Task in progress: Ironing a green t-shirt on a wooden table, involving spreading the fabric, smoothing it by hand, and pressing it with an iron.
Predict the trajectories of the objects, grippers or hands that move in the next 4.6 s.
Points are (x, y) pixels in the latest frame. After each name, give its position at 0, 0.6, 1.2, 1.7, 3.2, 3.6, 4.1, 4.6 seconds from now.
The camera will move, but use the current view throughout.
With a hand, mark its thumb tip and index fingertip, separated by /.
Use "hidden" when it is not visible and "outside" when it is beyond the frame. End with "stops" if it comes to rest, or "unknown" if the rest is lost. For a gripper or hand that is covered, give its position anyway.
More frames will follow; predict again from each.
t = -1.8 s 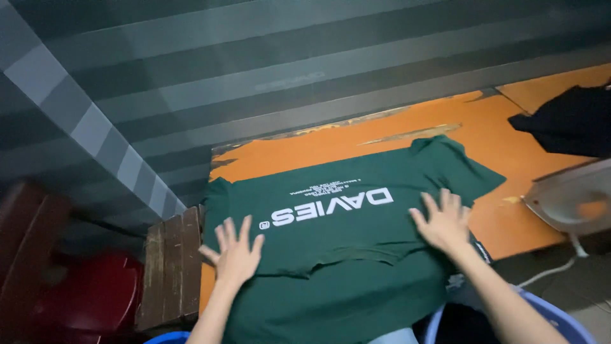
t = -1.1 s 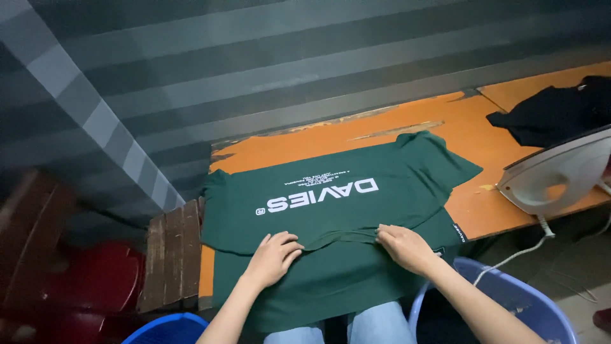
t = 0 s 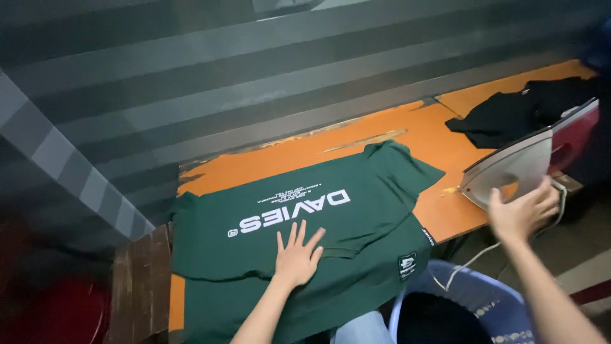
white iron: (511, 174) (469, 187) (362, 222) (362, 225) (374, 193) (372, 189) (378, 202) (367, 177)
left hand: (322, 247)/(324, 229) (343, 240)/(322, 218) (344, 247)/(317, 218) (345, 247)/(326, 220) (340, 246)/(325, 219) stops
right hand: (497, 192)/(546, 178) (459, 173)/(477, 165) (337, 199)/(355, 204) (341, 195)/(356, 218) (358, 161)/(372, 171) (358, 159)/(368, 173) (364, 172)/(376, 178) (353, 148)/(364, 159)

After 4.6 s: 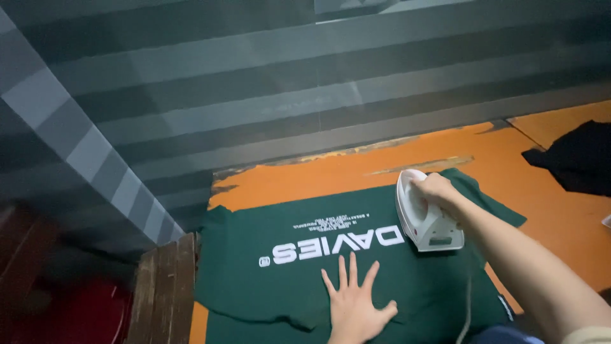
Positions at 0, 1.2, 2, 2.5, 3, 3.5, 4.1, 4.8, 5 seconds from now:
white iron: (427, 213) (410, 214) (377, 213) (361, 236) (359, 208) (348, 245) (320, 235) (316, 225) (311, 233)
left hand: (395, 303)/(379, 262) (398, 304)/(380, 264) (399, 304)/(381, 264) (399, 303)/(381, 264) (396, 306)/(380, 267) (276, 301)/(257, 272) (259, 317)/(244, 286) (254, 319)/(241, 286) (249, 309)/(239, 284)
right hand: (412, 177)/(423, 190) (399, 194)/(409, 192) (354, 181)/(377, 191) (335, 218)/(365, 218) (337, 181)/(363, 196) (318, 221)/(350, 226) (292, 206)/(311, 211) (291, 196)/(307, 203) (286, 208)/(309, 210)

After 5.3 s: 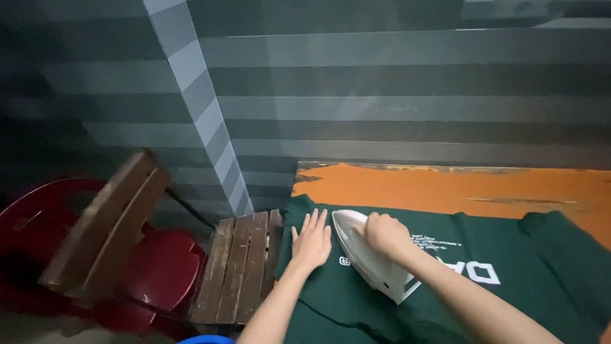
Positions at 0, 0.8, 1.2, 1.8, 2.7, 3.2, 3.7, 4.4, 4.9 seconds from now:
green t-shirt: (430, 282) (430, 282) (430, 282) (430, 282) (430, 282) (430, 282) (430, 282) (409, 268) (439, 195)
white iron: (375, 257) (369, 291) (367, 324) (465, 323) outside outside outside stops
left hand: (327, 228)/(326, 212) (299, 232)/(300, 220) (299, 235)/(299, 222) (354, 284)/(349, 264) (363, 285)/(354, 260) (362, 284)/(356, 259) (340, 249)/(339, 245) (307, 202)/(303, 190) (273, 111)/(280, 102)
right hand: (361, 227)/(375, 229) (350, 283)/(358, 264) (350, 314)/(353, 290) (444, 301)/(449, 283) outside outside (599, 272)/(607, 268) (516, 226)/(516, 220) outside

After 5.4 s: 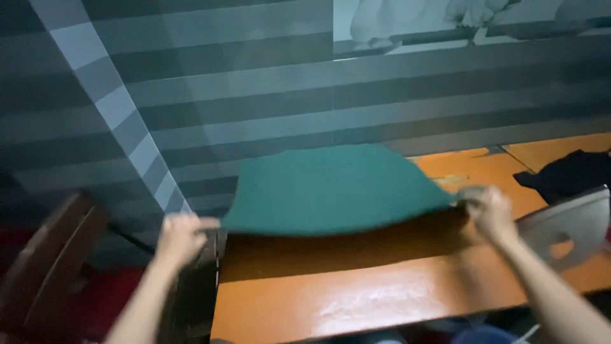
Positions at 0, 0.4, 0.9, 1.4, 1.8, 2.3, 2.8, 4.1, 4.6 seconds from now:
green t-shirt: (334, 191) (341, 239) (336, 238) (333, 223) (324, 217) (323, 212) (336, 217) outside (341, 328)
left hand: (201, 236)/(219, 224) (210, 313)/(221, 295) (244, 249)/(245, 238) (260, 208)/(259, 200) (255, 182)/(241, 182) (240, 164)/(236, 163) (196, 147)/(193, 146) outside/(180, 337) outside
right hand: (474, 206)/(462, 194) (495, 291)/(484, 270) (438, 227)/(433, 219) (433, 201)/(438, 212) (396, 168)/(407, 169) (405, 153)/(408, 153) (468, 131)/(476, 122) (533, 333)/(528, 313) (506, 327)/(510, 322)

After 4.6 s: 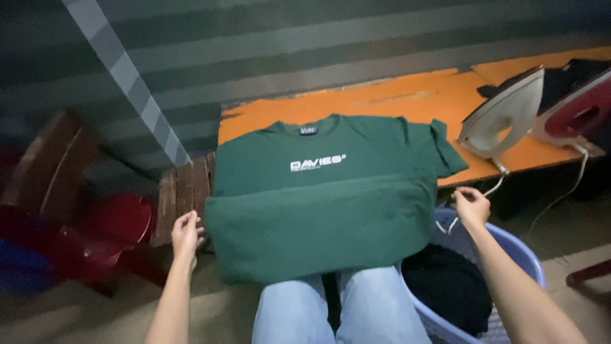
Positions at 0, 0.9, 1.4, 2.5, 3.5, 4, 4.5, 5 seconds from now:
green t-shirt: (323, 198) (324, 204) (323, 182) (324, 156) stops
left hand: (194, 212)/(192, 215) (215, 272)/(205, 263) (190, 224)/(197, 225) (293, 138)/(294, 131) (290, 126)/(291, 123) (304, 141)/(305, 134) (250, 159)/(233, 154) (268, 162)/(257, 156)
right hand: (452, 194)/(456, 190) (455, 248)/(470, 236) (476, 174)/(494, 164) (343, 131)/(345, 126) (327, 134)/(325, 128) (321, 141)/(328, 135) (391, 147)/(403, 138) (498, 124)/(510, 122)

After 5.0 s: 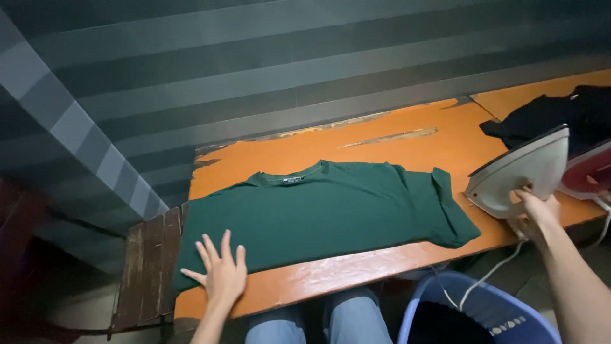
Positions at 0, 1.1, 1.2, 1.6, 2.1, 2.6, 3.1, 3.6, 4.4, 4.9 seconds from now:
white iron: (520, 177) (371, 204) (371, 205) (379, 216) (396, 222) (395, 202) (398, 198) (354, 226) (339, 226) (320, 213)
right hand: (520, 192)/(533, 187) (359, 171)/(362, 188) (357, 171)/(361, 189) (366, 180)/(372, 198) (382, 186)/(390, 206) (383, 169)/(390, 191) (388, 167)/(388, 182) (335, 195)/(343, 211) (317, 198)/(324, 213) (302, 201)/(308, 197)

